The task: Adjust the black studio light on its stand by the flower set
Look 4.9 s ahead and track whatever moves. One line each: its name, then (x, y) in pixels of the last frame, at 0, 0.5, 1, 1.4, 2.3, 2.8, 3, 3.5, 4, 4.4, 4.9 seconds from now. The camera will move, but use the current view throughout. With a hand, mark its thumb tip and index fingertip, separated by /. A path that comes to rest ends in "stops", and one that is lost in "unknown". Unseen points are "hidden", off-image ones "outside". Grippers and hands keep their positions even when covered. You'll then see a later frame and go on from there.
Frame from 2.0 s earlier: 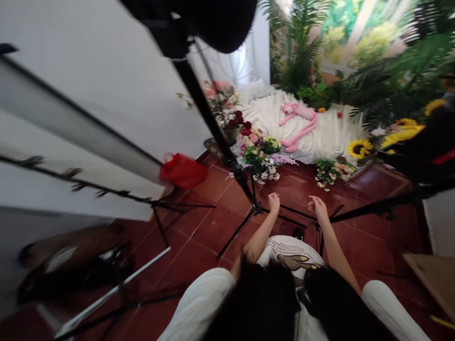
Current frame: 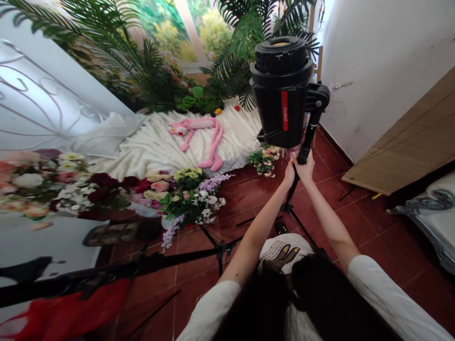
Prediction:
black studio light with red stripe on stand: (287, 99) (294, 60) (300, 36) (296, 47) (295, 50) (292, 53) (290, 55) (289, 56) (299, 172) stops
left hand: (291, 157)/(297, 156) (296, 155)/(305, 162) (300, 159)/(305, 166) (302, 159)/(304, 165) (302, 159)/(304, 166) (299, 161)/(304, 165) (299, 161)/(304, 165) (299, 162)/(302, 163) (239, 217)/(242, 221) (160, 261)/(160, 261) (140, 263)/(136, 258)
right hand: (293, 153)/(300, 149) (298, 134)/(303, 129) (302, 123)/(311, 109) (309, 180)/(309, 183) (306, 182)/(310, 175) (303, 175)/(309, 170) (307, 170)/(310, 167) (309, 175)/(309, 178) (271, 190)/(274, 192) (221, 211)/(225, 212) (126, 249)/(147, 251)

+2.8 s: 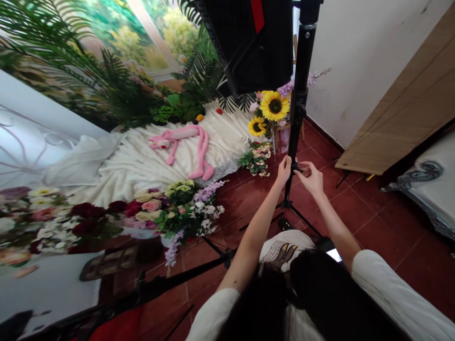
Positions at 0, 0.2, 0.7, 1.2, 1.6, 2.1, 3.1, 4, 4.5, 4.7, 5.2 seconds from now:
black studio light with red stripe on stand: (262, 45) (260, 48) (259, 49) (290, 169) stops
left hand: (289, 157)/(295, 160) (289, 157)/(295, 160) (289, 159)/(292, 159) (239, 223)/(242, 226) (163, 284)/(163, 284) (140, 291)/(136, 286) (140, 292)/(135, 287) (130, 313)/(131, 296) (87, 324)/(99, 298) (67, 334)/(117, 295) (68, 331)/(124, 292)
right hand: (295, 171)/(300, 164) (298, 165)/(301, 162) (301, 169)/(302, 173) (266, 191)/(269, 193) (217, 222)/(222, 221) (122, 280)/(146, 277) (144, 271)/(143, 272) (79, 334)/(79, 321) outside outside (136, 287)/(145, 281)

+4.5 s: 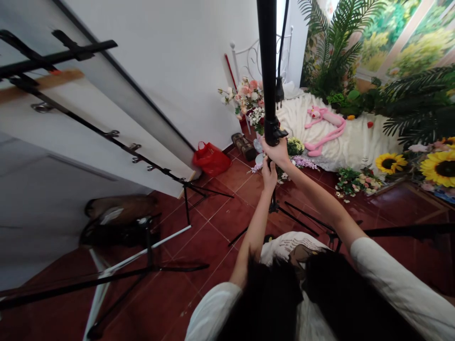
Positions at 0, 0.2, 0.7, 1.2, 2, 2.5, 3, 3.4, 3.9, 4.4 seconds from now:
black studio light with round reflector on stand: (269, 71) (269, 70) (267, 67) (267, 68) (267, 65) (268, 72) (269, 74) (269, 67) (285, 151) (285, 151)
left hand: (272, 161)/(273, 156) (271, 157)/(276, 162) (269, 156)/(276, 164) (270, 157)/(277, 164) (270, 157)/(276, 164) (270, 157)/(276, 164) (271, 157)/(276, 164) (277, 173)/(270, 167) (306, 187)/(304, 185) (428, 204)/(428, 211)
right hand: (258, 135)/(262, 135) (257, 138)/(261, 133) (281, 168)/(282, 170) (281, 161)/(283, 162) (280, 159)/(276, 165) (281, 159)/(275, 167) unknown

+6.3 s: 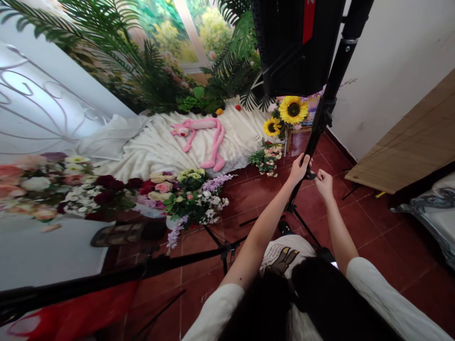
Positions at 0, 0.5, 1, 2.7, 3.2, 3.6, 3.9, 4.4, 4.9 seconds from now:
black studio light with red stripe on stand: (304, 49) (305, 47) (309, 57) (294, 94) (295, 96) (293, 95) (294, 95) (293, 95) (295, 92)
left hand: (308, 156)/(311, 161) (309, 156)/(311, 162) (297, 149)/(310, 153) (295, 153)/(312, 166) (297, 153)/(311, 166) (298, 152)/(311, 166) (299, 153)/(311, 165) (302, 157)/(311, 164) (263, 221)/(266, 223)
right hand: (312, 172)/(323, 181) (307, 131)/(321, 117) (305, 136)/(316, 127) (314, 183)/(313, 175) (320, 182)/(312, 179) (313, 186)/(307, 179) (316, 179)/(309, 175) (318, 179)/(310, 176) (295, 191)/(290, 192)

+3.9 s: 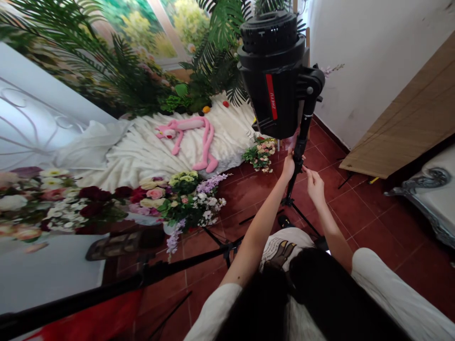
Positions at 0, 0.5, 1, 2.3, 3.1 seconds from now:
black studio light with round reflector on stand: (71, 305) (71, 305) (71, 305) hidden outside
left hand: (290, 145)/(304, 156) (294, 149)/(303, 156) (261, 216)/(264, 218) (97, 296)/(127, 268) (95, 293)/(128, 265)
right hand: (308, 171)/(302, 167) (311, 170)/(303, 167) (288, 184)/(284, 186) (151, 256)/(165, 261) (129, 263)/(152, 256)

